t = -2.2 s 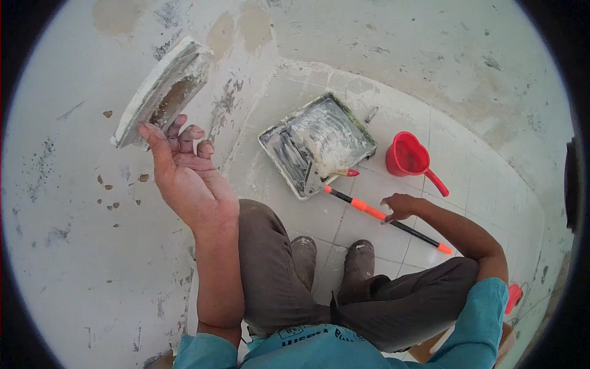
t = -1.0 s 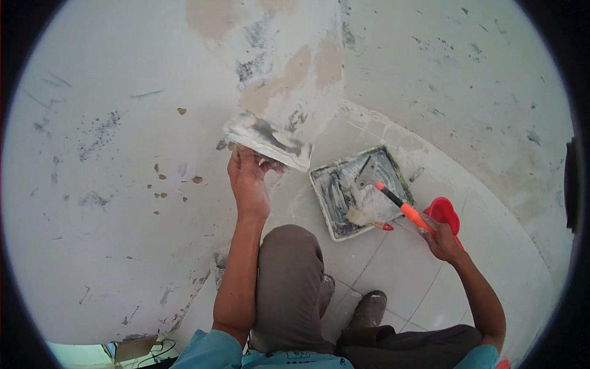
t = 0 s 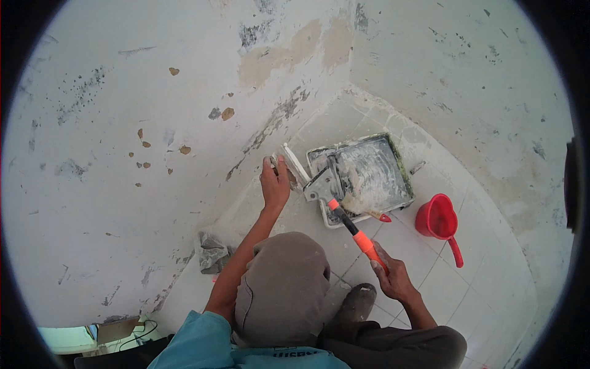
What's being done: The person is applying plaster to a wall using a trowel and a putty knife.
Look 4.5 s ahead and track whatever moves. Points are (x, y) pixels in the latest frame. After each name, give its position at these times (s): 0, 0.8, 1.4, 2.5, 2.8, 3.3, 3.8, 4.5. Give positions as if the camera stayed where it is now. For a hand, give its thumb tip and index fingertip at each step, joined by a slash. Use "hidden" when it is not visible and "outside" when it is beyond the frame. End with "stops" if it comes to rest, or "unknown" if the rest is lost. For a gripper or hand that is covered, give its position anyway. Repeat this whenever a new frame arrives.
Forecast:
plaster-covered rectangular trowel: (293, 167) (288, 174) (286, 175) (293, 174) (279, 161) (278, 168) (284, 170) (284, 169)
scraper with long orange and black handle: (364, 243) (354, 247) (356, 245) (363, 242) (349, 254) (363, 243) (357, 245) (353, 246)
left hand: (282, 157)/(278, 161) (277, 164)/(275, 171) (272, 166)/(271, 173) (294, 181)/(283, 170) (280, 163)/(270, 153) (263, 156)/(263, 163) (273, 159)/(272, 167) (278, 164)/(272, 168)
right hand: (375, 264)/(376, 241) (367, 269)/(367, 247) (366, 265)/(367, 245) (373, 265)/(374, 237) (367, 275)/(362, 250) (373, 265)/(377, 238) (366, 268)/(368, 241) (362, 266)/(364, 242)

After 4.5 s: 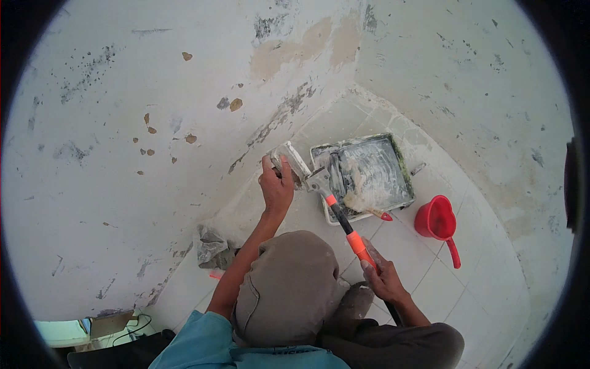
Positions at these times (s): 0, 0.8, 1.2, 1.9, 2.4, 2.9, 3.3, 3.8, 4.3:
plaster-covered rectangular trowel: (290, 163) (299, 170) (297, 178) (261, 192) (264, 193) (262, 190) (269, 193) (274, 194) (266, 195)
scraper with long orange and black handle: (356, 243) (361, 237) (354, 235) (326, 241) (327, 241) (323, 239) (326, 237) stops
left hand: (284, 158)/(278, 162) (295, 164)/(288, 163) (292, 171)/(287, 176) (253, 185)/(251, 192) (257, 189)/(256, 196) (255, 186)/(252, 192) (262, 187)/(256, 191) (266, 188)/(263, 195) (258, 188)/(254, 193)
right hand: (365, 263)/(366, 239) (370, 259)/(373, 234) (363, 257)/(365, 233) (339, 256)/(337, 235) (338, 258)/(336, 236) (334, 256)/(332, 235) (337, 256)/(336, 233) stops

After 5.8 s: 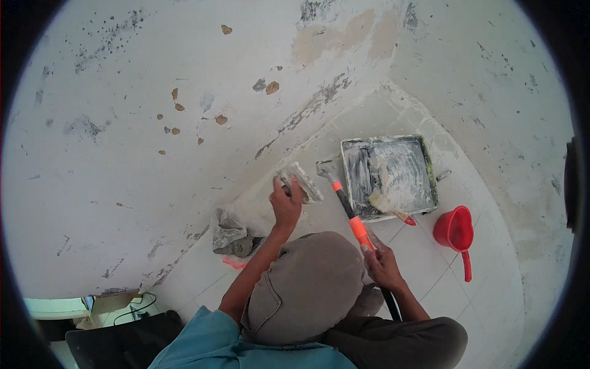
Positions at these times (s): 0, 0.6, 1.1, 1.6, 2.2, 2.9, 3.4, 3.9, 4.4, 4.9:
plaster-covered rectangular trowel: (301, 184) (291, 178) (291, 180) (291, 178) (303, 186) (279, 172) (279, 173) (283, 173) (283, 177) (270, 168)
scraper with long orange and black handle: (359, 228) (357, 238) (348, 237) (360, 238) (376, 223) (363, 243) (363, 242) (365, 240) (357, 238) (369, 227)
left hand: (295, 179)/(287, 180) (286, 175)/(282, 179) (288, 177)/(281, 178) (283, 173)/(282, 179) (293, 178)/(290, 180) (262, 167)/(267, 170) (260, 167)/(266, 169) (268, 170)/(270, 169) (279, 179)/(271, 179) (276, 181)/(260, 178)
right hand: (365, 248)/(366, 229) (365, 259)/(367, 233) (362, 259)/(356, 239) (367, 259)/(370, 234) (379, 244)/(383, 223) (372, 264)/(373, 238) (373, 263)/(374, 239) (372, 262)/(375, 236) (364, 259)/(367, 235) (372, 250)/(375, 228)

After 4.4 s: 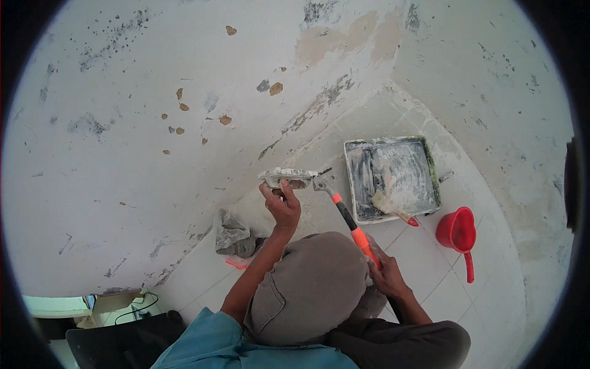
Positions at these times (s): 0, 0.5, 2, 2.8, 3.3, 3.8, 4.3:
plaster-covered rectangular trowel: (287, 178) (273, 169) (298, 170) (295, 173) (296, 172) (303, 178) (298, 178)
scraper with long orange and black handle: (360, 239) (372, 228) (363, 234) (376, 227) (371, 232) (368, 231) (371, 235)
left hand: (283, 180)/(275, 180) (279, 182)/(264, 179) (300, 181)/(291, 174) (289, 180)/(283, 178) (291, 177)/(286, 175) (303, 187)/(296, 182) (298, 178)/(297, 176)
right hand: (367, 260)/(370, 236) (375, 251)/(378, 229) (368, 255)/(374, 229) (381, 249)/(386, 226) (377, 254)/(383, 228) (372, 253)/(378, 231) (376, 258)/(381, 232)

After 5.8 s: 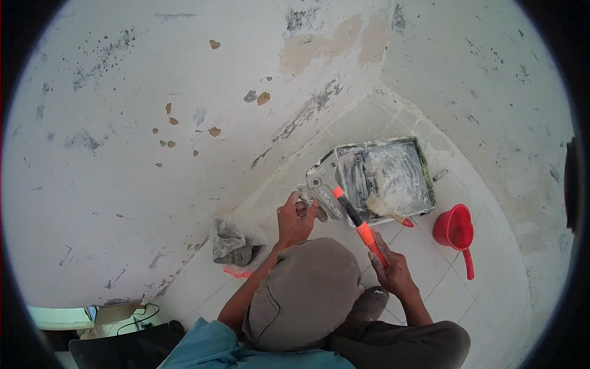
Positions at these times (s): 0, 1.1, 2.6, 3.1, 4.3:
plaster-covered rectangular trowel: (318, 201) (257, 188) (277, 176) (272, 177) (293, 188)
scraper with long orange and black handle: (366, 234) (360, 250) (361, 255) (362, 258) (384, 245)
left hand: (313, 200)/(307, 200) (250, 190)/(257, 176) (262, 177)/(278, 163) (261, 175)/(277, 165) (286, 202)/(297, 194)
right hand: (372, 257)/(377, 230) (372, 267)/(371, 246) (371, 274)/(366, 256) (373, 278)/(369, 258) (392, 266)/(393, 247)

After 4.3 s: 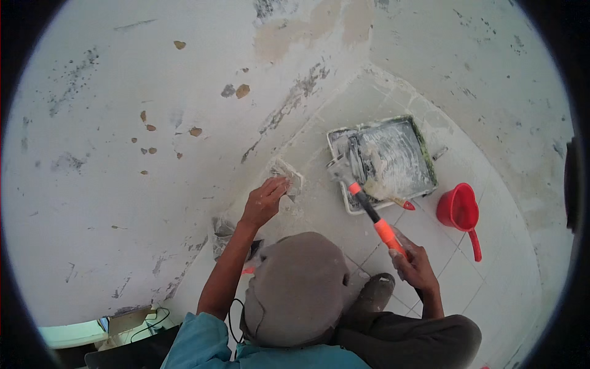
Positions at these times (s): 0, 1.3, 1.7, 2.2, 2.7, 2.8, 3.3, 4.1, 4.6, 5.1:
plaster-covered rectangular trowel: (287, 179) (306, 174) (307, 176) (300, 179) (301, 183) (292, 178) (290, 177) (280, 176) (284, 175) (289, 177)
scraper with long orange and black handle: (384, 232) (369, 248) (366, 249) (357, 241) (366, 238) (363, 244) (362, 249) (361, 249) stops
left hand: (281, 193)/(290, 185) (306, 183)/(305, 188) (309, 188)/(302, 194) (303, 192)/(298, 196) (300, 192)/(294, 192) (295, 190)/(290, 192) (292, 187)/(290, 190) (283, 183)/(282, 185) (285, 183)/(282, 186) (291, 188)/(285, 191)
right hand: (394, 254)/(394, 233) (376, 269)/(376, 244) (373, 269)/(374, 244) (364, 261)/(366, 238) (371, 257)/(372, 237) (371, 262)/(371, 241) (372, 270)/(371, 245) (370, 266)/(372, 243) (368, 267)/(369, 244) (366, 265)/(366, 242)

